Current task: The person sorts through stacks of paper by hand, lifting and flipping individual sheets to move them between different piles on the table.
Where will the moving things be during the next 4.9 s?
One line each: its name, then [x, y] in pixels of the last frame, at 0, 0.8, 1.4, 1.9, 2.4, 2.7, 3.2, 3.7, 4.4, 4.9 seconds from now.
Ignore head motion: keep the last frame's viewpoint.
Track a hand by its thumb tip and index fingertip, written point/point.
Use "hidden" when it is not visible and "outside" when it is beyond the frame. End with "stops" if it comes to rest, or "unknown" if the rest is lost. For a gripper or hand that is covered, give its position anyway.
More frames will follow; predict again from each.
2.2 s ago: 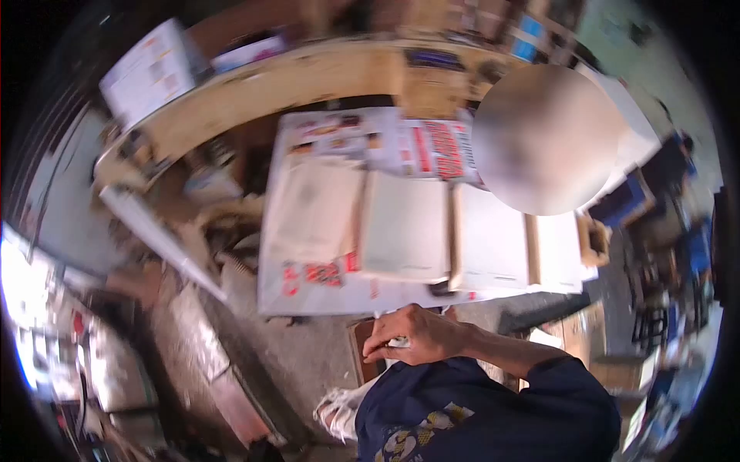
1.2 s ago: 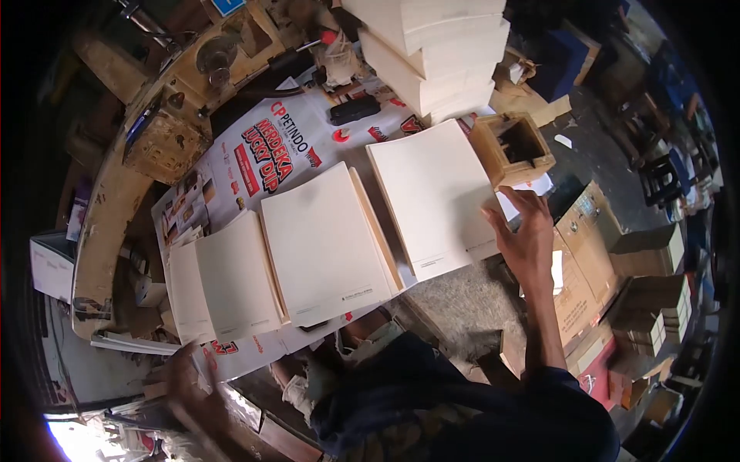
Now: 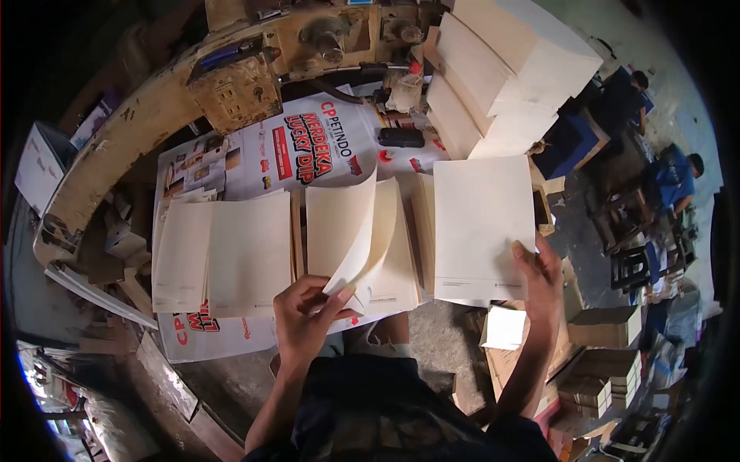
bunch of cream sheets: [484, 229] [380, 248] [328, 226] [240, 259] [503, 250] [591, 264] [473, 232] [487, 226] [366, 250] [331, 231]
left hand: [346, 286]/[341, 284] [273, 314]/[264, 288] [163, 289]/[182, 286] [198, 285]/[188, 246] [455, 229]/[456, 206] [499, 268]/[502, 257] [412, 299]/[401, 275] [359, 279]/[351, 288] [267, 309]/[258, 287] [166, 292]/[184, 296]
right hand: [516, 245]/[516, 229] [425, 241]/[436, 235] [347, 256]/[368, 220] [285, 286]/[279, 240] [540, 296]/[545, 271] [608, 298]/[614, 282] [524, 247]/[523, 228] [517, 248]/[520, 221] [396, 267]/[411, 237] [352, 258]/[381, 225]

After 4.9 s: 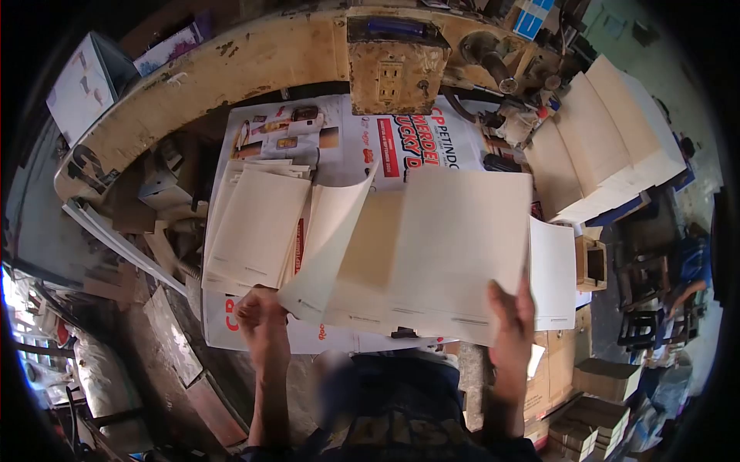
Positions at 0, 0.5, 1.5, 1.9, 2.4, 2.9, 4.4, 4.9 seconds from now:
loose pile of cream paper: [257, 226] [257, 226] [260, 222] [300, 149] [364, 142] [374, 142] stops
stack of cream paper: [324, 231] [324, 231] [324, 231] [324, 231] [324, 231] [361, 253] [314, 268] [314, 268]
stack of cream paper: [470, 269] [470, 269] [470, 269] [470, 269] [470, 269] [470, 269] [449, 272] [404, 263]
bunch of cream sheets: [460, 254] [308, 252] hidden hidden hidden hidden hidden hidden
left hand: [261, 287]/[284, 295] [252, 268]/[245, 250] [240, 222]/[233, 212] [277, 145]/[274, 141] [344, 115]/[339, 112] [366, 172]/[351, 169] [432, 308]/[414, 276] [434, 344]/[409, 296]
right hand: [489, 290]/[509, 262] [343, 318]/[346, 257] [366, 367]/[358, 353] [373, 372]/[364, 359] [379, 378]/[367, 361] [365, 288]/[429, 242] [517, 264]/[499, 260] [568, 270]/[584, 255]

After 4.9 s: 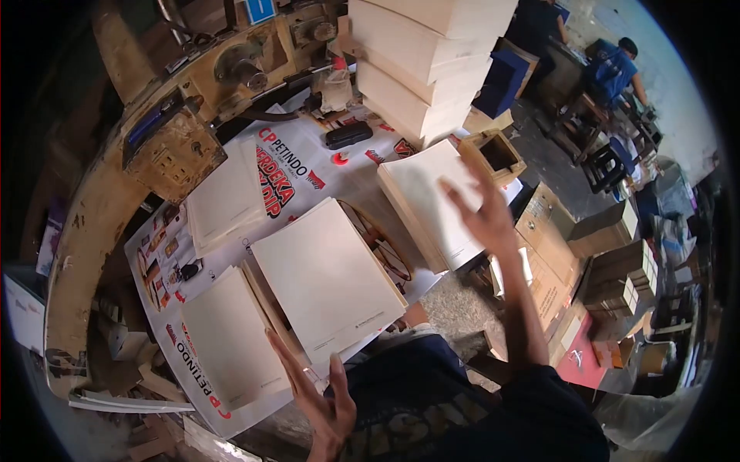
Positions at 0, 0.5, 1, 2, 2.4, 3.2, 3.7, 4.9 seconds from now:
thick stack of cream paper: [437, 203] [443, 204] [424, 221] [411, 223] stops
bunch of cream sheets: hidden hidden hidden [348, 273] [343, 277] [217, 368] [478, 188] [435, 215]
left hand: [334, 353]/[284, 327] [399, 326]/[374, 295] [382, 319]/[369, 296] [288, 381]/[261, 357] [253, 385]/[245, 379] [199, 392]/[173, 370] [403, 234]/[392, 218] [351, 314]/[340, 319]
right hand: [442, 191]/[457, 161] [472, 203]/[477, 183] [449, 222]/[464, 195] [392, 254]/[382, 232] [354, 287]/[358, 255] [256, 369]/[233, 326] [526, 220]/[517, 209] [466, 225]/[459, 205]

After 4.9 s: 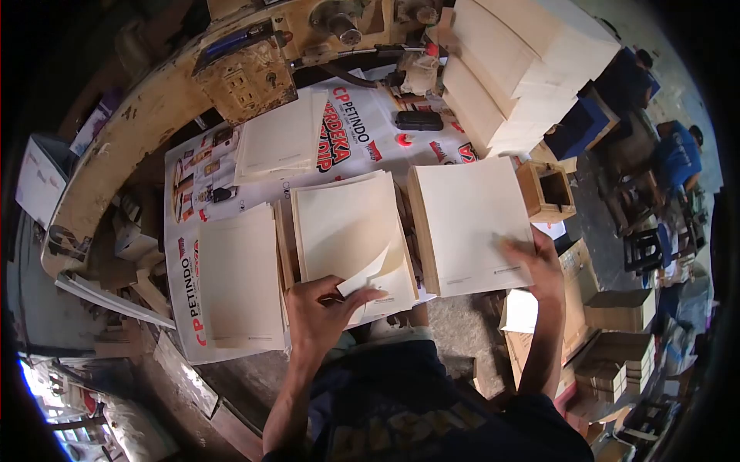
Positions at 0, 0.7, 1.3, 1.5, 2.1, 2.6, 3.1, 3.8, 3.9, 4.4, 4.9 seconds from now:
bunch of cream sheets: [476, 225] [370, 252] [376, 248] [393, 234] [227, 279] [232, 191] [283, 132] hidden hidden hidden hidden
bunch of cream sheets: hidden hidden hidden hidden hidden hidden hidden [467, 221] [468, 222] [412, 229] [344, 251]
left hand: [364, 287]/[351, 288] [266, 347]/[258, 317] [255, 342]/[250, 327] [239, 333]/[233, 328] [201, 316]/[192, 299] [201, 220]/[193, 197] [254, 155]/[227, 140] [375, 290]/[367, 285] [366, 286]/[358, 285] [293, 337]/[271, 292] [231, 323]/[230, 315]
right hand: [504, 245]/[504, 223] [403, 259]/[407, 242] [386, 275]/[394, 241] [402, 268]/[422, 235] [250, 313]/[247, 270] [278, 296]/[288, 238] [488, 265]/[504, 247] [511, 244]/[519, 233] [514, 243]/[521, 231] [465, 244]/[470, 227] [378, 263]/[383, 241]

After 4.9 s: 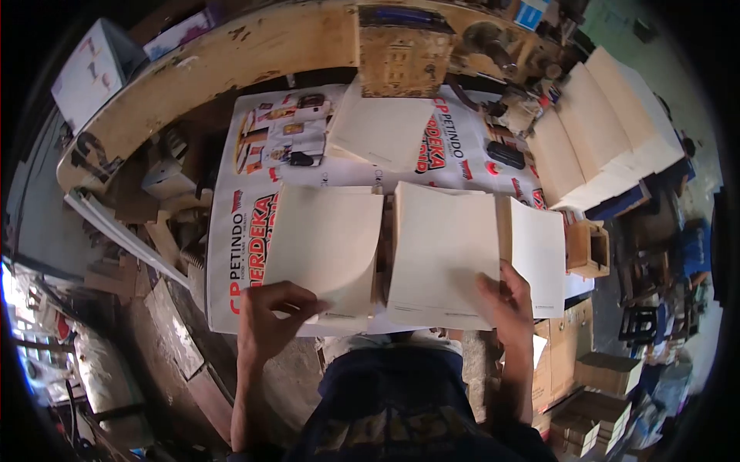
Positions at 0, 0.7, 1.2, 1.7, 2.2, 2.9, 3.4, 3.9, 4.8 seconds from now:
bunch of cream sheets: [445, 256] [323, 249] [508, 252] [631, 311] [542, 263] [517, 258] [451, 255] [345, 253] [384, 127]
left hand: [310, 301]/[309, 293] [272, 268]/[250, 243] [458, 251]/[430, 204] [558, 316]/[561, 282] [485, 324]/[490, 289] [404, 306]/[388, 280] [322, 311]/[315, 297] [211, 272]/[233, 260] [361, 116]/[349, 102]
right hand: [479, 276]/[482, 257] [360, 290]/[361, 246] [543, 295]/[524, 273] [636, 339]/[639, 333] [579, 283]/[572, 272] [539, 281]/[542, 257] [471, 285]/[482, 260] [382, 282]/[392, 245] [470, 316]/[473, 289]

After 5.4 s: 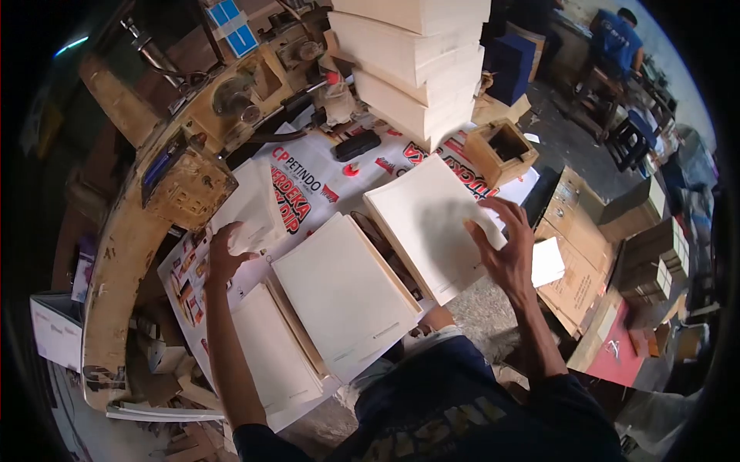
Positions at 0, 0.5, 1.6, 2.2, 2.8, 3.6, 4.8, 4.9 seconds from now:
bunch of cream sheets: hidden hidden [345, 292] [343, 297] [248, 359] [486, 194] [444, 226] [444, 221]
left hand: [256, 257]/[240, 222] [397, 319]/[375, 303] [317, 404]/[288, 374] [278, 396]/[270, 391] [233, 393]/[226, 388] [409, 264]/[397, 233] [386, 332]/[372, 322] [369, 330]/[358, 330]
right hand: [473, 226]/[483, 202] [485, 223]/[485, 202] [389, 276]/[389, 260] [372, 301]/[374, 270] [276, 376]/[261, 342] [532, 237]/[532, 217] [486, 213]/[478, 202] [483, 222]/[477, 198]

